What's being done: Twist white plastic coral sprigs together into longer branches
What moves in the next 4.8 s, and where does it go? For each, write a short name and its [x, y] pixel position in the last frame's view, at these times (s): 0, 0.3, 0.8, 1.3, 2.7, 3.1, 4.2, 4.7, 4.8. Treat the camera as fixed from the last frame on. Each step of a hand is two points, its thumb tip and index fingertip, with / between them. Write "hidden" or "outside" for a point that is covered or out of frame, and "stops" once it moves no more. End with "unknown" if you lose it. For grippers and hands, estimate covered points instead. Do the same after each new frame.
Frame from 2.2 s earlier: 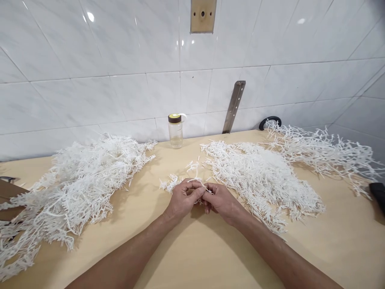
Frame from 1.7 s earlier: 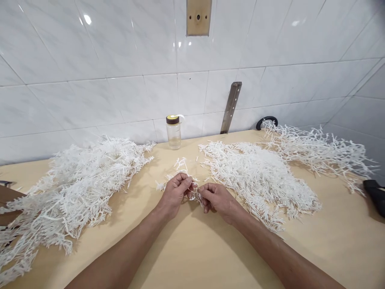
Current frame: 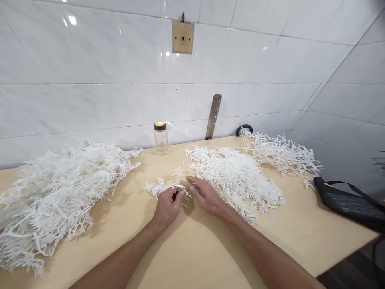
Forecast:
small white plastic coral sprig: [176, 189] [176, 190] [183, 193] [188, 192] [187, 190] [187, 189] [187, 189] [189, 190] [190, 190]
left hand: [185, 191]/[182, 202] [186, 192]/[182, 203] [188, 201]/[192, 203] [191, 201]/[196, 204] [191, 201]/[196, 205] [190, 201]/[195, 205] [190, 201]/[195, 206] [191, 204]/[197, 206] [192, 206]/[198, 209]
right hand: [192, 187]/[186, 180] [205, 182]/[201, 172] [191, 187]/[186, 184] [191, 189]/[190, 187] [191, 188]/[189, 188] [190, 189]/[189, 188] [190, 188]/[190, 189] [189, 188]/[191, 190] [190, 187]/[189, 188]

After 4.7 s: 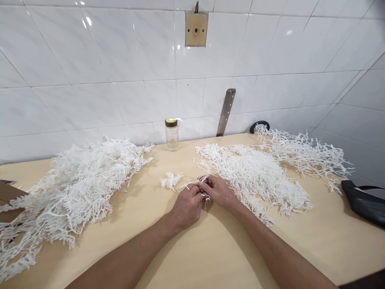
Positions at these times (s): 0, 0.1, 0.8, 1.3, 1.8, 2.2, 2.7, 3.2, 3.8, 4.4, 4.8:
small white plastic coral sprig: [199, 185] [200, 186] [201, 181] [206, 167] [196, 176] [186, 190] [182, 197] [185, 196] [186, 194] [187, 198] [190, 198]
left hand: [201, 199]/[207, 202] [202, 201]/[208, 204] [191, 192]/[200, 189] [205, 204]/[206, 187] [178, 169]/[185, 173] [177, 169]/[176, 172] [183, 171]/[184, 178] [187, 175]/[187, 184] [184, 179]/[186, 180] [187, 185]/[190, 179] [189, 185]/[192, 182]
right hand: [200, 184]/[201, 186] [201, 183]/[200, 184] [208, 174]/[208, 176] [213, 157]/[213, 161] [203, 175]/[202, 173] [194, 193]/[194, 187] [203, 168]/[201, 168] [196, 179]/[193, 176] [193, 181]/[190, 187] [191, 181]/[193, 187] [199, 175]/[201, 181]

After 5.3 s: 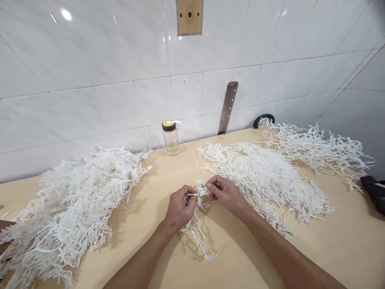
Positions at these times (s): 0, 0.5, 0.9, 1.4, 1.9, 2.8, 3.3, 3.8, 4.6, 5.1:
small white plastic coral sprig: [196, 217] [197, 220] [194, 214] [193, 212] [193, 214] [190, 215] [191, 216] [191, 221] [191, 220] [193, 224]
left hand: [196, 198]/[198, 195] [204, 201]/[201, 200] [196, 189]/[191, 193] [193, 188]/[187, 191] [192, 190]/[190, 192] [190, 187]/[185, 193] [189, 185]/[186, 191] [191, 186]/[187, 191] [192, 188]/[186, 190] [198, 193]/[192, 194]
right hand: [207, 184]/[208, 188] [209, 185]/[208, 187] [213, 186]/[208, 183] [199, 198]/[195, 196] [198, 198]/[195, 197] [197, 202]/[195, 203] [200, 199]/[194, 194] [199, 195]/[195, 186] [201, 194]/[196, 192] [196, 195]/[198, 195]

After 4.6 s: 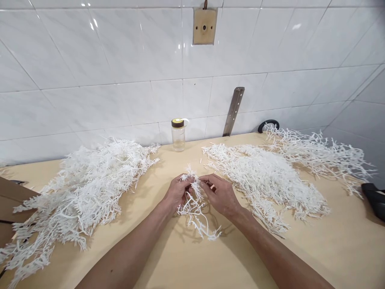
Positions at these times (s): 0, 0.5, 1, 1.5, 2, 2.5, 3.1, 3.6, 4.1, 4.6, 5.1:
left hand: [196, 177]/[190, 180] [201, 181]/[196, 183] [198, 174]/[197, 183] [203, 182]/[198, 187] [199, 176]/[195, 184] [195, 173]/[194, 183] [196, 175]/[192, 180] [192, 174]/[189, 181] [197, 177]/[196, 179] [197, 188]/[204, 184] [203, 190]/[203, 185]
right hand: [203, 183]/[199, 181] [199, 182]/[201, 184] [205, 180]/[203, 183] [206, 177]/[207, 187] [201, 188]/[201, 183] [204, 184]/[204, 176] [206, 181]/[207, 177] [201, 192]/[195, 189] [205, 182]/[203, 181] [209, 175]/[207, 184] [206, 183]/[206, 185]

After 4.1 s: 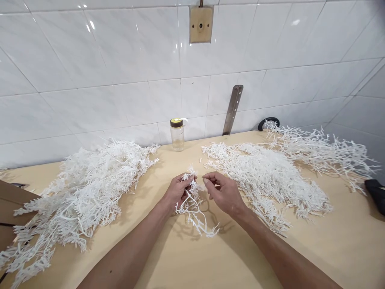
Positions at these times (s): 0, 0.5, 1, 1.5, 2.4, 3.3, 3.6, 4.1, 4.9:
small white plastic coral sprig: [192, 203] [198, 208] [198, 209] [196, 207] [197, 204] [193, 207] stops
left hand: [196, 177]/[195, 179] [197, 188]/[204, 184] [202, 190]/[203, 185] [203, 188]/[202, 181] [198, 176]/[190, 183] [198, 178]/[194, 182] [199, 179]/[194, 184] [201, 184]/[199, 187] [203, 184]/[200, 183]
right hand: [205, 182]/[202, 181] [208, 174]/[206, 184] [205, 183]/[205, 185] [209, 176]/[211, 181] [205, 178]/[208, 183] [202, 185]/[205, 187] [203, 184]/[204, 186] [206, 177]/[206, 184] [204, 183]/[205, 183]

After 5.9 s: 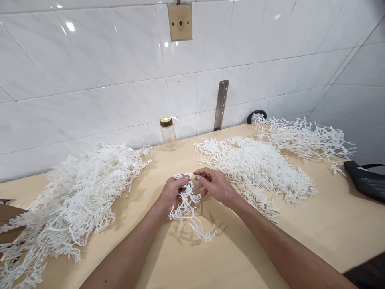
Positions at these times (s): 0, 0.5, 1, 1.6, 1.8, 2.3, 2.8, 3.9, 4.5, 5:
small white plastic coral sprig: [187, 205] [188, 206] [188, 208] [189, 212] [190, 210] [190, 208] [190, 209] [191, 211] stops
left hand: [191, 178]/[187, 184] [193, 181]/[189, 185] [194, 184]/[188, 187] [199, 187]/[192, 192] [198, 183]/[193, 189] [197, 184]/[190, 189] [197, 183]/[194, 186] [198, 183]/[194, 186] [196, 181]/[194, 184] [199, 184]/[196, 187]
right hand: [197, 177]/[194, 176] [197, 178]/[195, 178] [200, 181]/[194, 181] [208, 175]/[207, 178] [213, 169]/[213, 169] [200, 178]/[197, 179] [200, 180]/[198, 183] [219, 167]/[216, 165] [198, 179]/[196, 183] [203, 176]/[201, 179]

